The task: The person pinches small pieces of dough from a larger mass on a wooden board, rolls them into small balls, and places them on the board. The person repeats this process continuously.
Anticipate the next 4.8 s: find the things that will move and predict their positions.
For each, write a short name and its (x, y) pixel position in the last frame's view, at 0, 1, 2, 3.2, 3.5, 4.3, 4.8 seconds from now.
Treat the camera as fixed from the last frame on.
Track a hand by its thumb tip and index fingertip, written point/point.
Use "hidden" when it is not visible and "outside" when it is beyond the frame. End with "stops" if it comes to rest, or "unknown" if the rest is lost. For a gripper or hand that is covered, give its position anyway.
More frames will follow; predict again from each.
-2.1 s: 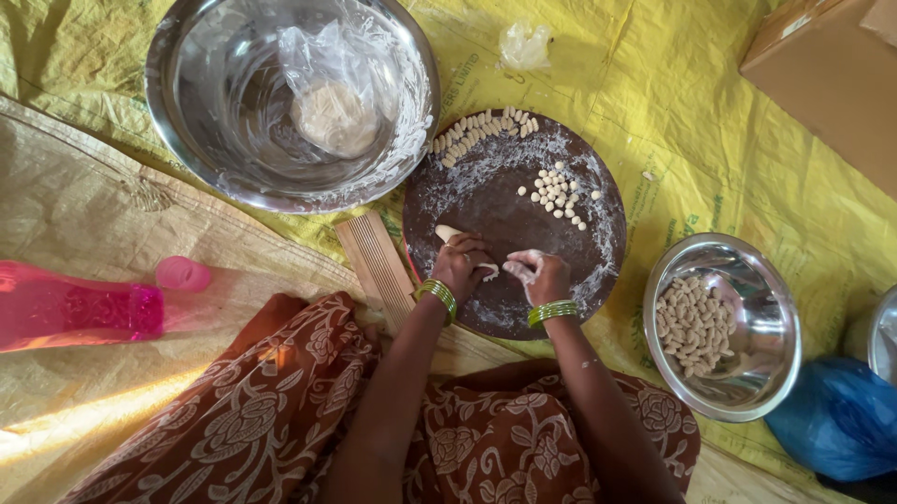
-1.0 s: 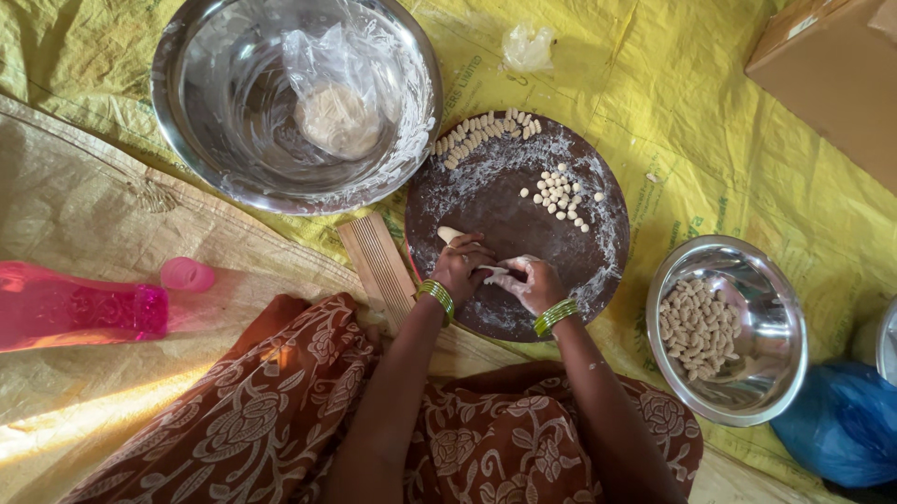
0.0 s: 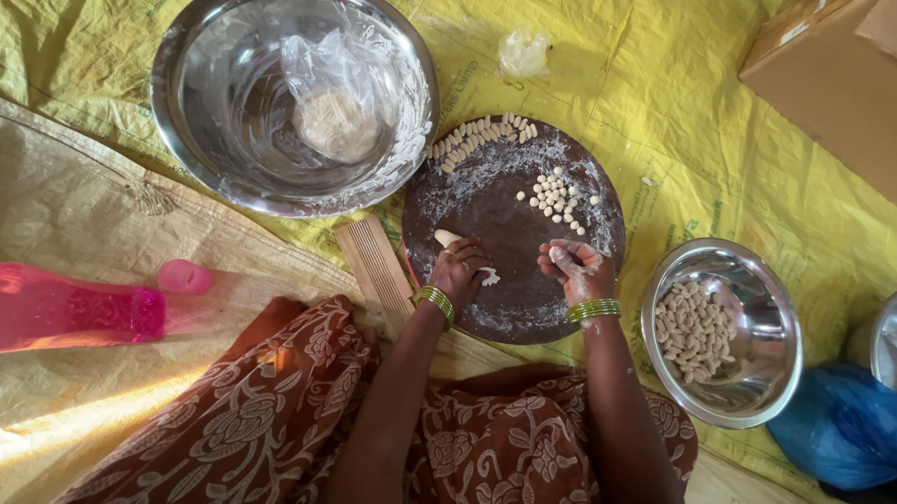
small dough ball: (556, 253) (602, 256) (602, 252) (598, 228) hidden hidden hidden
right hand: (556, 250)/(553, 244) (610, 244)/(602, 245) (606, 252)/(602, 240) (608, 238)/(612, 220) (574, 244)/(571, 235) (499, 272)/(499, 261) (510, 279)/(505, 280)

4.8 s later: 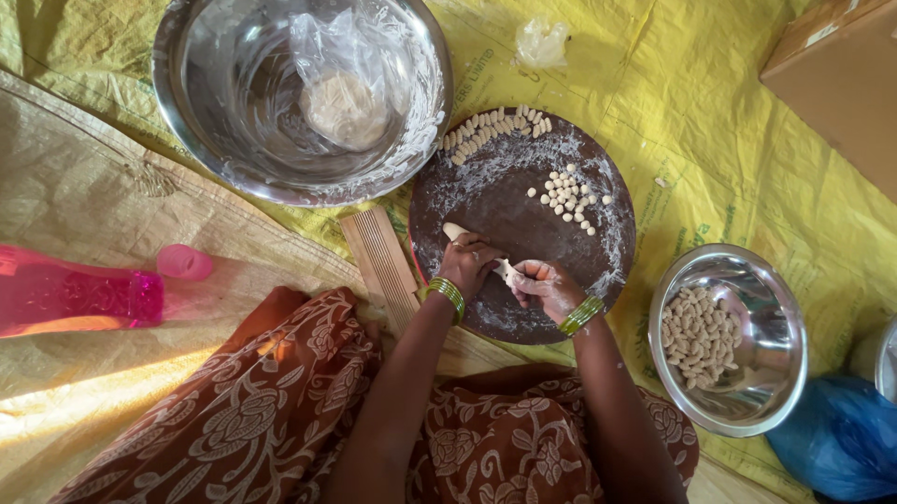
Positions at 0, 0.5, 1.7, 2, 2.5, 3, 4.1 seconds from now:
small dough ball: (513, 276) (556, 260) (633, 255) (622, 251) (626, 251) stops
right hand: (519, 278)/(514, 278) (568, 258)/(562, 258) (643, 246)/(630, 253) (622, 247)/(622, 243) (628, 250)/(630, 245) stops

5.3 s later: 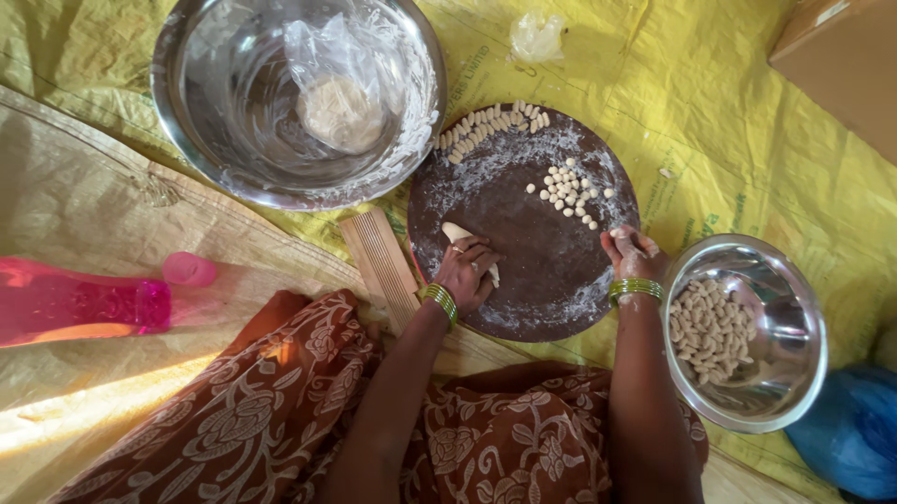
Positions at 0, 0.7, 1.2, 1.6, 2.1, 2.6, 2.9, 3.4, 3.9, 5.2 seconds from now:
small dough ball: hidden hidden (498, 275) (548, 253) (606, 247) (616, 249) (623, 245) (617, 247) (613, 247) (537, 260)
left hand: (487, 278)/(498, 257) (491, 263)/(486, 232) (485, 254)/(497, 236) (481, 266)/(488, 235) (480, 267)/(486, 239) (483, 269)/(491, 242) (485, 267)/(490, 241) (485, 268)/(490, 240) (486, 267)/(492, 241) (484, 255)/(485, 230)
right hand: (620, 230)/(619, 228) (503, 267)/(502, 250) (497, 276)/(495, 277) (550, 253)/(547, 245) (606, 245)/(601, 242) (617, 245)/(611, 240) (625, 244)/(613, 241) (630, 241)/(615, 239) (616, 243)/(611, 238) (535, 255)/(533, 253)

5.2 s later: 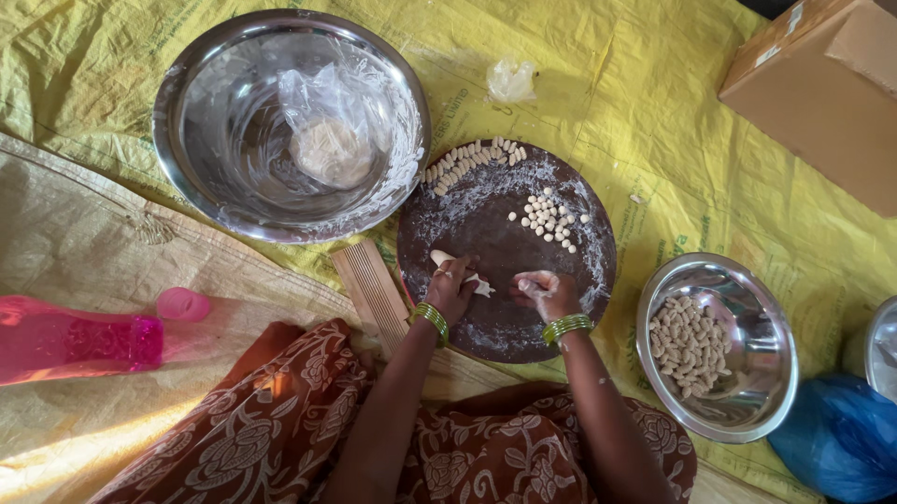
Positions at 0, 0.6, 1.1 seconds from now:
left hand: (473, 283)/(473, 257) (473, 284)/(474, 258) (453, 255)/(446, 237)

